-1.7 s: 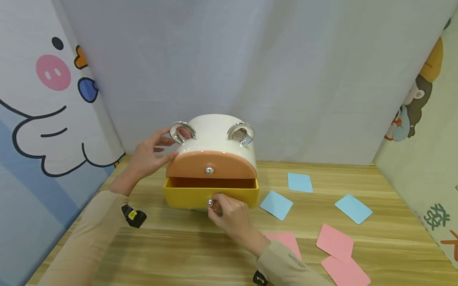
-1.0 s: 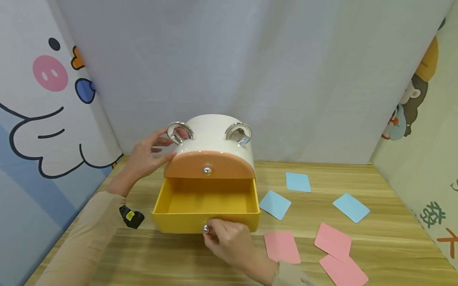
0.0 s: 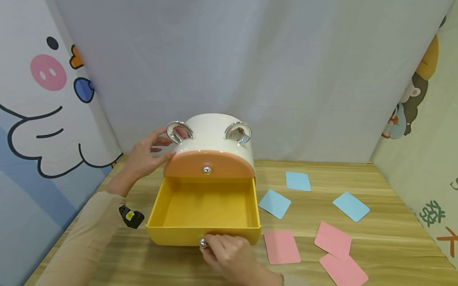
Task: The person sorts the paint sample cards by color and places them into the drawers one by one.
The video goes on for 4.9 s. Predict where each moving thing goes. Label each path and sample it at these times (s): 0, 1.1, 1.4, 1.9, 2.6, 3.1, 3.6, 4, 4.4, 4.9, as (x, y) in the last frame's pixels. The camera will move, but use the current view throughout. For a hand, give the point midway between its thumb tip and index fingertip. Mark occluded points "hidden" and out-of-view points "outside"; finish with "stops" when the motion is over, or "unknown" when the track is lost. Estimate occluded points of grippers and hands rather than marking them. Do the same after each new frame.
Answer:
blue paint sample card: (275, 204) (275, 204) (275, 204) (275, 204) (273, 203) (275, 204) (287, 188) (281, 173) (253, 191) (235, 208)
right hand: (203, 237) (235, 206) (263, 177) (274, 189) (271, 200) (278, 196) (290, 179) (284, 164) (260, 176) (242, 190)

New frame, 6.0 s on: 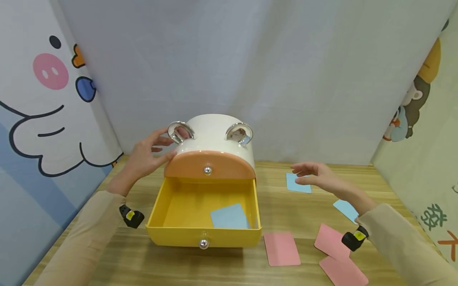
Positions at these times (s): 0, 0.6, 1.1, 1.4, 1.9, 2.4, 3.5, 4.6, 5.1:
blue paint sample card: (347, 210) (347, 210) (350, 208) (350, 208) (345, 211) (338, 193) (260, 179) (212, 215) (214, 220)
right hand: (287, 172) (336, 190) (344, 205) (343, 205) (344, 201) (341, 184) (269, 164) (220, 197) (232, 187)

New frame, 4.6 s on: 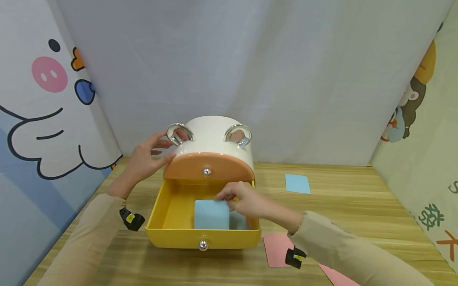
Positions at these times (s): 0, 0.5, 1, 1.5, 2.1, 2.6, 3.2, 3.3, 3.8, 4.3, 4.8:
right hand: (219, 198) (231, 188) (287, 174) (300, 179) (295, 178) (288, 180) (294, 187) (294, 188) (294, 186) (290, 186) (289, 189)

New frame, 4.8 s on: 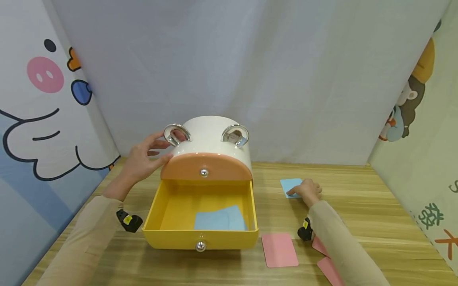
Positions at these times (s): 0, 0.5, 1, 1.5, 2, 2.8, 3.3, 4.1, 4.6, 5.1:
blue paint sample card: (291, 188) (292, 188) (292, 187) (294, 187) (293, 183) (280, 173) (246, 180) (191, 205) (180, 212) (182, 214)
right hand: (287, 189) (289, 189) (294, 185) (297, 184) (297, 179) (287, 166) (256, 170) (206, 191) (196, 200) (198, 197)

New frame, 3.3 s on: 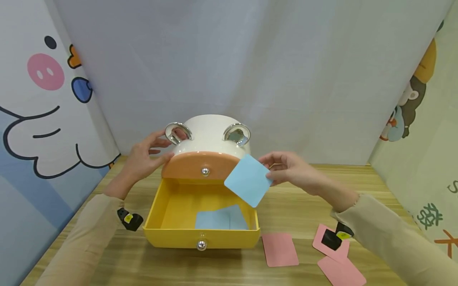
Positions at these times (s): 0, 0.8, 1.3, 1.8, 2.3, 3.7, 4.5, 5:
yellow drawer: (202, 233) (202, 233) (202, 233) (202, 233) (202, 233) (202, 233) (201, 231) (203, 213)
blue paint sample card: (249, 180) (195, 205) (183, 212) (186, 214) stops
right hand: (257, 169) (208, 190) (197, 199) (199, 196) (213, 195) (200, 245) (201, 239) (202, 221)

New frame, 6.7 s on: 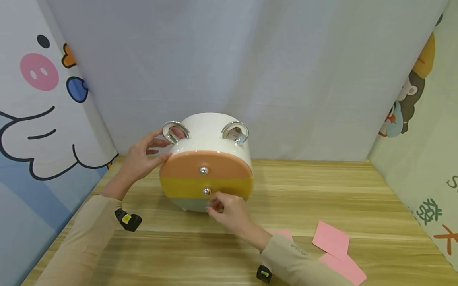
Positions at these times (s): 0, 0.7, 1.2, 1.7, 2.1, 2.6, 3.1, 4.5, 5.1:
gray-green drawer: (205, 204) (205, 204) (205, 204) (205, 204) (205, 204) (208, 203) (208, 205) (206, 223) (206, 223)
right hand: (208, 200) (208, 206) (209, 207) (209, 206) (208, 204) (208, 203) (208, 205) (206, 232) (230, 239)

